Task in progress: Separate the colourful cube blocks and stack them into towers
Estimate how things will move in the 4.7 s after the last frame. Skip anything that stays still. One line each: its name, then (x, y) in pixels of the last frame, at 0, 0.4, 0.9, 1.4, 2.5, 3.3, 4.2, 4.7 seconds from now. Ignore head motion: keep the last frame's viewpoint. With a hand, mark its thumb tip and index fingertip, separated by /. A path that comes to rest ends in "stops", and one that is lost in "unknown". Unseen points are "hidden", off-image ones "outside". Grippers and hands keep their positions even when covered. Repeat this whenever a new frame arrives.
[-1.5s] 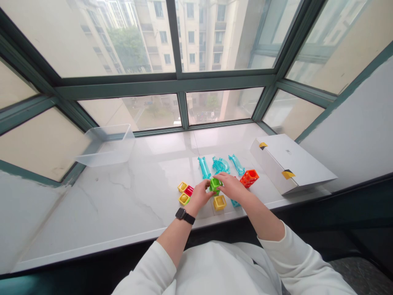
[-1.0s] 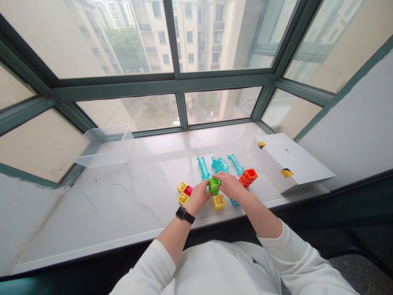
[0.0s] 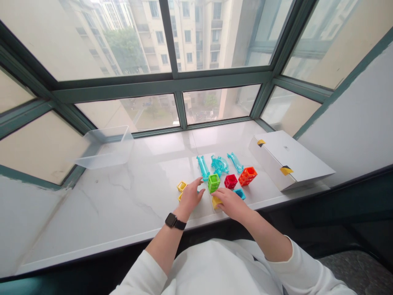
yellow cube block: (181, 197) (181, 197) (183, 198) (183, 198) (166, 199) (189, 194) (211, 195) (231, 192)
left hand: (203, 190)/(203, 178) (179, 197)/(178, 191) (182, 201)/(183, 195) (182, 202)/(185, 198) (164, 201)/(162, 198) (185, 198)/(184, 190) (203, 203)/(202, 191) (218, 210)/(215, 193)
right hand: (220, 204)/(211, 196) (219, 206)/(211, 196) (193, 212)/(187, 198) (191, 210)/(187, 196) (191, 210)/(188, 195) (195, 201)/(191, 187) (217, 201)/(213, 190) (236, 199)/(232, 187)

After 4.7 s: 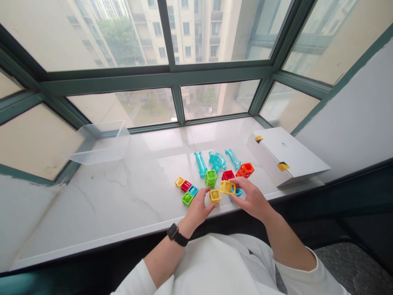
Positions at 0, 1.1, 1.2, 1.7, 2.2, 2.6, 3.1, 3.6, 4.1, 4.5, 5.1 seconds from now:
yellow cube block: (228, 188) (216, 195) stops
green cube block: (187, 199) (187, 199) (187, 199) (187, 199) (187, 199) (187, 199) (187, 199) (183, 200) (166, 205) (185, 195) (221, 179)
left hand: (215, 205)/(211, 189) (213, 205)/(212, 191) (213, 205)/(212, 191) (213, 205)/(213, 192) (213, 205)/(213, 193) (209, 206)/(209, 191) (187, 204)/(182, 193) (183, 207)/(184, 198) (167, 208)/(162, 203) (180, 196)/(182, 188) (219, 189)/(217, 175)
right hand: (232, 194)/(229, 182) (223, 198)/(214, 188) (223, 198)/(214, 188) (223, 198)/(214, 188) (223, 198)/(214, 188) (223, 196)/(214, 186) (222, 193)/(216, 182) (181, 204)/(183, 191) (180, 205)/(182, 190) (188, 204)/(184, 184) (222, 187)/(221, 166)

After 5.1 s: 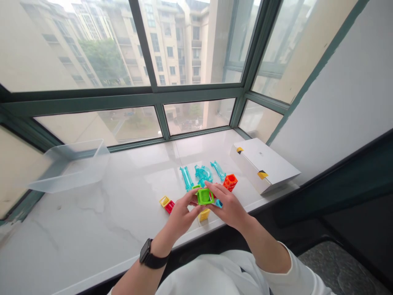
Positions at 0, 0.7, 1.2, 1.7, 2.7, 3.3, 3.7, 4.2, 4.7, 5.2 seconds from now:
green cube block: (205, 196) (202, 182) (198, 187) stops
yellow cube block: (165, 201) (165, 201) (165, 201) (165, 201) (165, 201) (165, 201) (165, 201) (164, 202) (163, 205) (138, 218)
left hand: (204, 206)/(202, 191) (194, 197)/(191, 185) (196, 197)/(192, 184) (196, 197)/(194, 186) (197, 197)/(194, 189) (161, 201)/(159, 196) (157, 212)/(158, 206) (162, 213)/(165, 203) (164, 212)/(164, 207) (144, 221)/(141, 222)
right hand: (207, 203)/(204, 182) (206, 189)/(200, 174) (203, 191)/(195, 178) (202, 192)/(195, 179) (202, 194)/(194, 179) (204, 194)/(195, 178) (207, 185)/(199, 171) (170, 234)/(167, 212) (174, 233)/(170, 212) (175, 231)/(169, 212)

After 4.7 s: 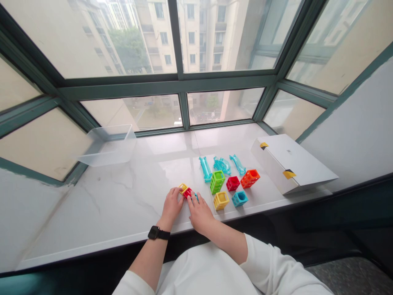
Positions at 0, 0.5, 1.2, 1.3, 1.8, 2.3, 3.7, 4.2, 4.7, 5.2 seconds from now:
yellow cube block: (183, 188) (162, 197) (188, 204) (191, 204) (206, 204) (239, 193) (223, 195) stops
left hand: (183, 196)/(183, 191) (166, 200)/(163, 201) (189, 209)/(188, 209) (193, 210)/(191, 208) (203, 213)/(201, 199) (221, 208)/(217, 192) (222, 204)/(221, 193) (221, 205)/(219, 193) (165, 201)/(166, 198) (176, 199)/(175, 195)
right hand: (191, 215)/(188, 196) (192, 214)/(187, 196) (192, 212)/(184, 194) (198, 211)/(190, 193) (211, 212)/(208, 194) (240, 200)/(239, 186) (228, 201)/(223, 184) stops

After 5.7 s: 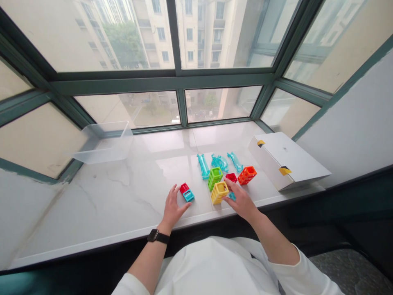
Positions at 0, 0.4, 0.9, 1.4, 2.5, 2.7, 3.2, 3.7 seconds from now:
blue cube block: (189, 196) (189, 196) (188, 195) (187, 197) (184, 202) (211, 192) (272, 181) (267, 182)
red cube block: (184, 188) (184, 188) (182, 190) (182, 193) (177, 193) (179, 193) stops
left hand: (188, 201)/(180, 187) (188, 201)/(183, 189) (185, 203)/(184, 193) (182, 199)/(181, 197) (180, 200)/(177, 192) stops
right hand: (225, 196)/(224, 179) (225, 206)/(219, 195) (188, 202)/(185, 189) (189, 201)/(186, 191) (185, 211)/(182, 194) (213, 207)/(214, 180) (280, 182)/(273, 174) (276, 180)/(263, 173)

